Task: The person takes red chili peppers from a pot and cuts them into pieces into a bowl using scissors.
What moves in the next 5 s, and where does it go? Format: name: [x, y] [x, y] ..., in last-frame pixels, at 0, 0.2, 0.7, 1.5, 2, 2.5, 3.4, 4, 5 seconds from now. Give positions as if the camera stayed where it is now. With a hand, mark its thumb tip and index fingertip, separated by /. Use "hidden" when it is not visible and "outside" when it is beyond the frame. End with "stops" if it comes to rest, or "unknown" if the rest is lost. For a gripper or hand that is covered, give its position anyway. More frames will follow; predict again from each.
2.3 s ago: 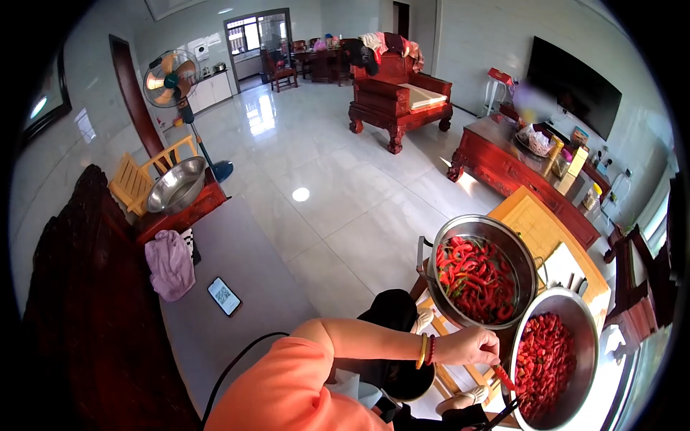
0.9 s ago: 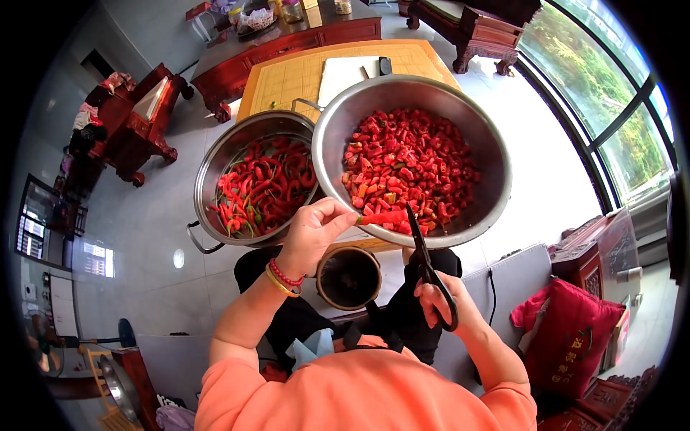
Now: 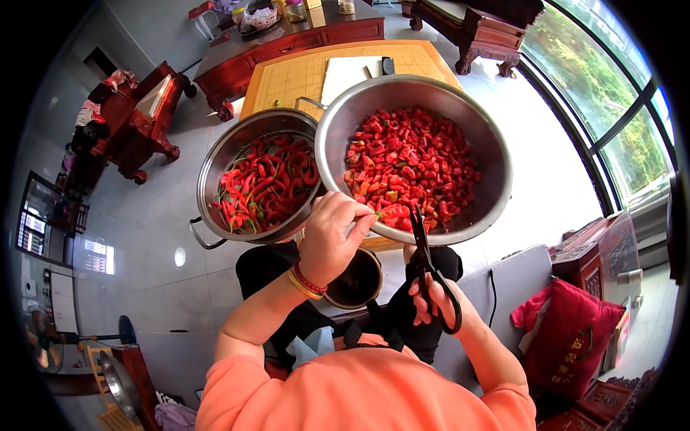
black-handled scissors: [425, 262] [414, 271] [418, 267] [419, 266] [421, 266] [423, 270] [415, 270] [428, 266] [412, 167]
red chili pepper: [392, 213] [392, 218] [398, 221] [366, 230] hidden hidden hidden hidden hidden
red chili pepper with orange tip: hidden hidden hidden hidden hidden hidden [375, 197] [367, 211] [265, 244]
left hand: [370, 217]/[367, 212] [375, 219]/[373, 216] [385, 223]/[382, 218] [355, 231]/[358, 226] [291, 241]/[290, 238] [273, 179]/[267, 175] [346, 212]/[349, 198] [345, 223]/[348, 210] [254, 243]/[257, 236]
right hand: [427, 281]/[413, 292] [420, 298]/[405, 299] [412, 286]/[412, 296] [415, 286]/[411, 294] [419, 286]/[411, 292] [416, 296]/[411, 298] [413, 297]/[401, 292] [423, 296]/[413, 292] [429, 188]/[438, 168]

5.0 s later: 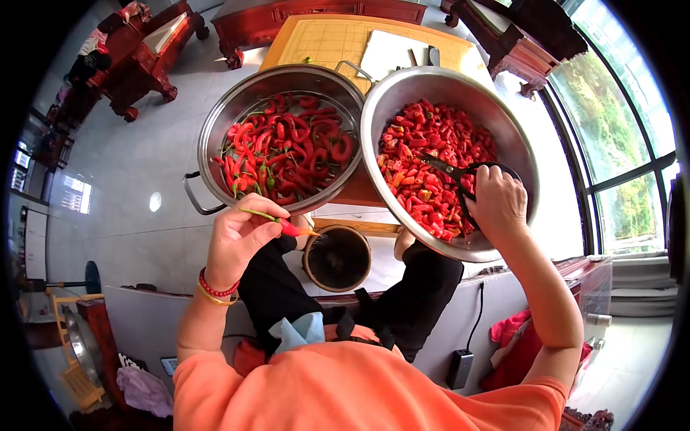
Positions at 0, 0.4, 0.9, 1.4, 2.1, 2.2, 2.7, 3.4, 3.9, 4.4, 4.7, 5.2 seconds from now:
black-handled scissors: [457, 173] [448, 168] [439, 245] [410, 295] [451, 295] [443, 297] [441, 301] [466, 263] [463, 265] [454, 267] [456, 265] [448, 272]
red chili pepper with orange tip: [294, 230] [285, 228] [285, 244] [308, 304] [326, 272] [348, 276] [421, 255] [438, 203] [453, 212] [449, 215] [450, 201] [455, 227]
cut piece of red chili: hidden hidden [376, 206] [346, 281] hidden hidden hidden hidden hidden hidden hidden hidden
left hand: [280, 226]/[284, 217] [272, 225]/[276, 214] [284, 232]/[287, 221] [336, 287]/[341, 278] [341, 284]/[353, 261] [348, 283]/[356, 267] [380, 276]/[396, 272] [411, 211]/[415, 200] [432, 213]/[435, 205] [431, 210]/[438, 206] [427, 203]/[438, 197] [437, 225]/[450, 226]
right hand: [468, 199]/[485, 183] [461, 194]/[475, 177] [449, 276]/[468, 252] [437, 319]/[448, 294] [441, 324]/[462, 308] [431, 322]/[440, 315] [442, 340]/[422, 319] [465, 283]/[448, 293] [463, 284]/[445, 297] [454, 288]/[433, 293] [457, 285]/[437, 294] [451, 297]/[430, 301]

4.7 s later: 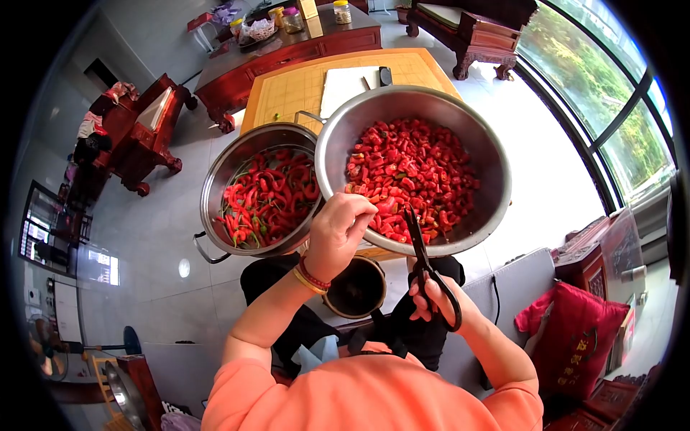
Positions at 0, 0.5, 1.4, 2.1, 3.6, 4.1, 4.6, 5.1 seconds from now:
black-handled scissors: [422, 262] [412, 270] [407, 275] [427, 262] [422, 259] [424, 258] [432, 264] [433, 264]
red chili pepper with orange tip: [386, 206] [393, 226] [388, 227] hidden hidden hidden hidden hidden
left hand: [368, 213]/[371, 206] [379, 229]/[384, 227] [378, 227]/[381, 221] [362, 262]/[360, 258] unknown
right hand: [423, 280]/[412, 294] [416, 292]/[405, 301] [409, 297]/[401, 305] [425, 274]/[416, 292] [429, 271]/[413, 289] [430, 273]/[413, 291] [438, 277]/[420, 293] [439, 278]/[421, 294]

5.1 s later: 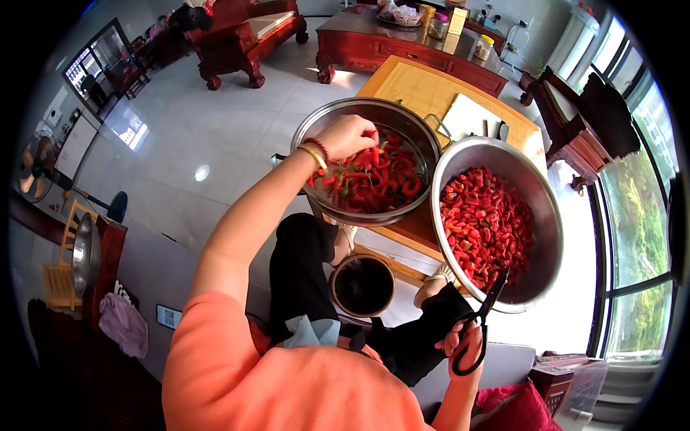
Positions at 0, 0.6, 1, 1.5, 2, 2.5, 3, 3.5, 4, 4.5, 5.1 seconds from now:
black-handled scissors: [483, 310] [481, 311] [478, 311] [474, 297] [486, 303] [480, 298] [479, 305] [478, 303] [481, 297] [465, 306] [467, 310]
long wavy red chili pepper: hidden hidden [377, 136] [487, 202] [498, 222] [499, 237] [496, 235] [489, 238] [496, 259] [487, 261] [488, 252]
left hand: [375, 143]/[370, 143] [364, 171]/[358, 167] [366, 139]/[361, 135] [457, 206]/[451, 203] [473, 228]/[471, 224] [473, 243]/[477, 239] [471, 240]/[477, 235] [473, 246]/[474, 238] [483, 268]/[480, 262] [487, 256]/[471, 256] [477, 248]/[477, 245]
right hand: [483, 324]/[458, 329] [479, 322]/[457, 329] [474, 327]/[452, 329] [463, 310]/[443, 311] [484, 313]/[457, 320] [482, 309]/[451, 319] [487, 323]/[448, 325] [478, 317]/[445, 323] [480, 308]/[451, 311] [461, 321]/[438, 323] [462, 323]/[441, 330]

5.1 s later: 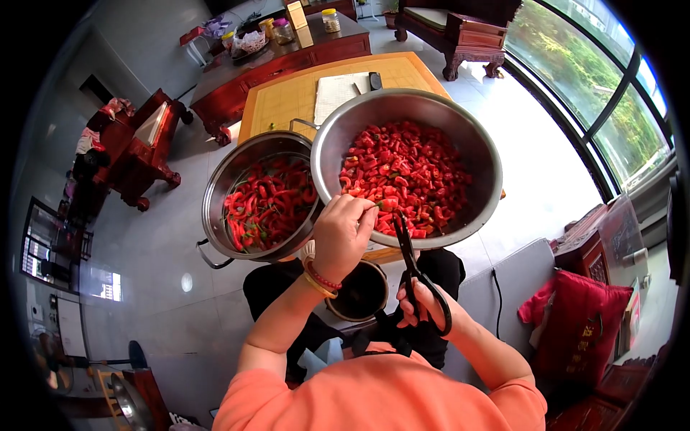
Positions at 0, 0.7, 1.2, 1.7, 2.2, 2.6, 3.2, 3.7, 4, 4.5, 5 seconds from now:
black-handled scissors: [411, 266] [418, 258] [428, 248] [436, 253] [434, 258] [437, 261] [439, 264] [458, 266] [449, 271] [403, 322] [397, 328]
long wavy red chili pepper: [386, 205] [392, 224] hidden hidden hidden hidden hidden hidden hidden hidden hidden
curled red chili pepper: hidden hidden hidden hidden hidden hidden [328, 175] [398, 222] [394, 229] [353, 298] [351, 308]
left hand: [372, 209]/[369, 207] [385, 228]/[384, 222] [321, 276]/[320, 270] [298, 186]/[298, 186] [292, 177]/[293, 179] [298, 192]/[299, 192] [316, 189]/[317, 174] [375, 235]/[390, 222] [369, 246]/[386, 235] [336, 308]/[345, 300] [336, 316]/[343, 309]
right hand: [412, 281]/[400, 298] [415, 269]/[409, 291] [432, 261]/[416, 279] [440, 265]/[424, 284] [438, 269]/[421, 285] [439, 273]/[422, 287] [424, 289]/[434, 274] [449, 292]/[457, 280] [443, 304]/[459, 290] [398, 343]/[411, 335] [390, 344]/[407, 338]

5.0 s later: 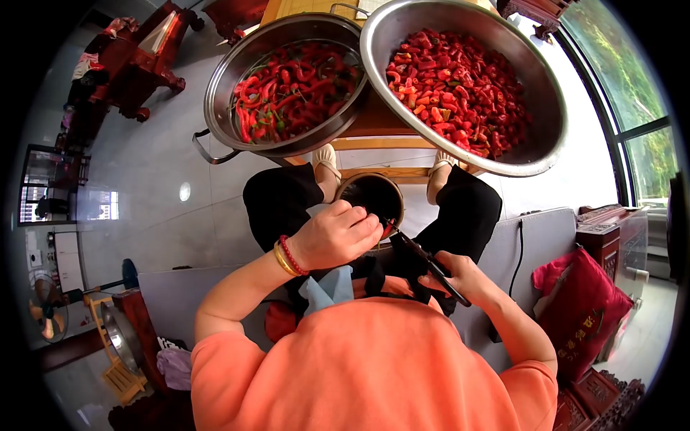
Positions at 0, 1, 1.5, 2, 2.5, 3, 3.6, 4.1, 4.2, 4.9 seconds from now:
black-handled scissors: [431, 262] [456, 243] [517, 206] [520, 193] [542, 167] [537, 167] [535, 165] [541, 166] stops
curled red chili pepper: [387, 228] [409, 190] [495, 135] [506, 136] [498, 102] [505, 113] [512, 120] [501, 106] [507, 110] [508, 97]
left hand: [366, 236]/[377, 227] [380, 193]/[397, 184] [462, 147]/[485, 130] [483, 132]/[501, 121] [487, 94]/[484, 88] [491, 112]/[495, 99] [503, 124]/[508, 115] [492, 99]/[486, 94] [496, 103]/[490, 97] [503, 95]/[498, 88]
right hand: [421, 281]/[439, 276] [445, 279]/[471, 258] [501, 248]/[527, 233] [510, 219]/[530, 215] [534, 206]/[553, 192] [535, 202]/[557, 190] [533, 198]/[556, 191] [531, 202]/[555, 188] [527, 199]/[552, 188] [529, 204]/[549, 191]

